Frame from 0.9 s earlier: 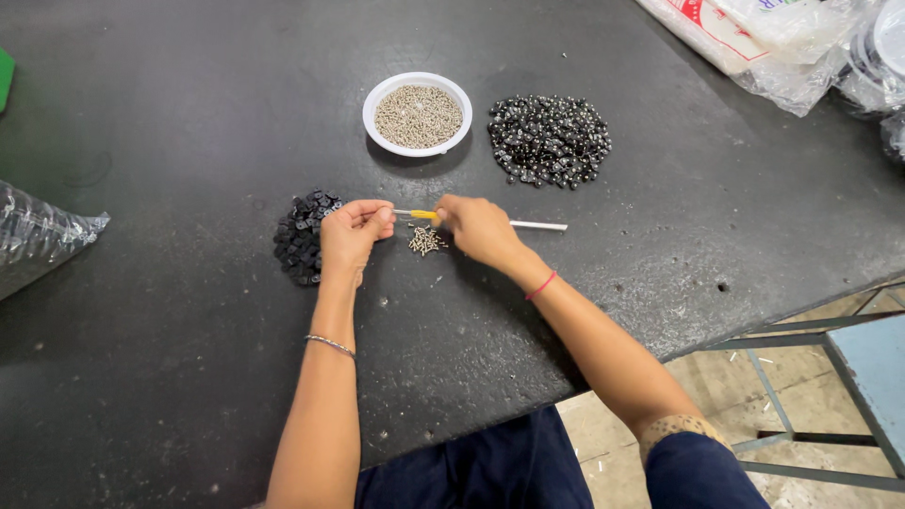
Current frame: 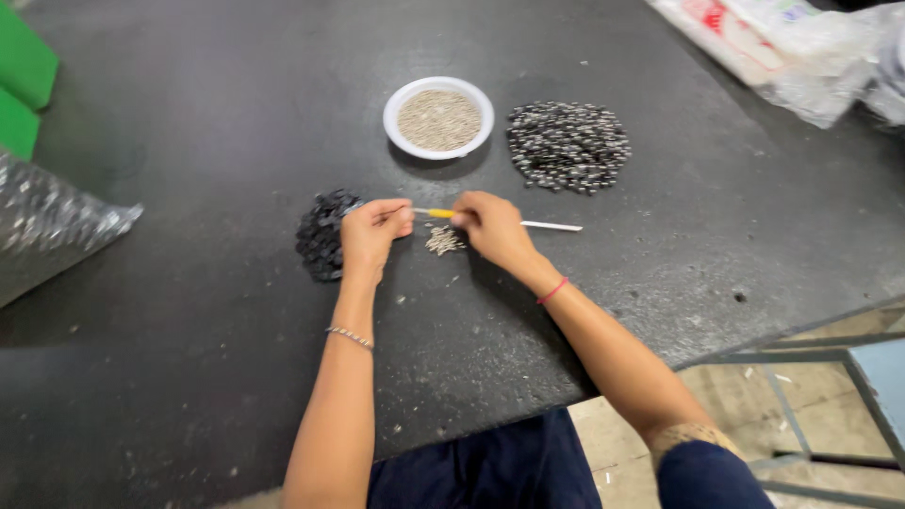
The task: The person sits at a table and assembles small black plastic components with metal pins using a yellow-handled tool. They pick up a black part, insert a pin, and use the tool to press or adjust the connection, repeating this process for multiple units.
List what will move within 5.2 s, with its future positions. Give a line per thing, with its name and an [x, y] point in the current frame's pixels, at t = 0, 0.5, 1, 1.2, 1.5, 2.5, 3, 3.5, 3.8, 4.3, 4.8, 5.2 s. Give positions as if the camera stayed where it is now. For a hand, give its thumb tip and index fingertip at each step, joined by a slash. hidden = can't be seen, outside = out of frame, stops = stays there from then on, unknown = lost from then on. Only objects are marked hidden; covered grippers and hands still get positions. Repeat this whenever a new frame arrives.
yellow-handled metal tool: [496, 219] [503, 214] [503, 214] [503, 214] [502, 213] [503, 216] [518, 218] stops
left hand: [411, 208]/[409, 199] [423, 208]/[421, 195] [421, 211]/[421, 198] [421, 210]/[421, 197] [420, 210]/[419, 199] [418, 211]/[414, 196] [448, 223]/[438, 197] [425, 212]/[407, 187] [340, 201]/[338, 192] [382, 209]/[373, 194] [369, 195]/[367, 194] [389, 191]/[391, 187]
right hand: [458, 216]/[461, 213] [468, 215]/[472, 211] [467, 211]/[471, 212] [464, 217]/[470, 209] [464, 211]/[466, 212] [463, 209]/[465, 204] [450, 217]/[442, 214] [539, 158]/[532, 152] [576, 146]/[577, 128] [482, 196]/[471, 187] [466, 219]/[458, 210] [455, 230]/[449, 220]

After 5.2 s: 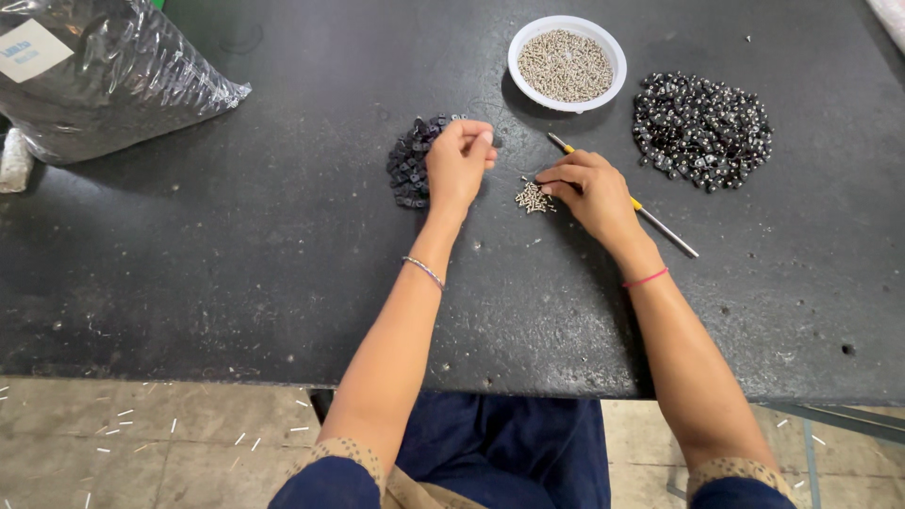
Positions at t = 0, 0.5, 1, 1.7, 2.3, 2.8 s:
small black plastic part: hidden [526, 162] [539, 163] [551, 163] [522, 144] [532, 163]
left hand: [489, 130]/[490, 127] [522, 162]/[525, 153] [533, 165]/[533, 155] [544, 167]/[543, 158] [517, 148]/[519, 138] [527, 165]/[528, 155]
right hand: [545, 191]/[543, 178] [547, 171]/[552, 164] [550, 168]/[554, 161] [559, 166]/[555, 159] [554, 202]/[550, 189] [558, 178]/[559, 170]

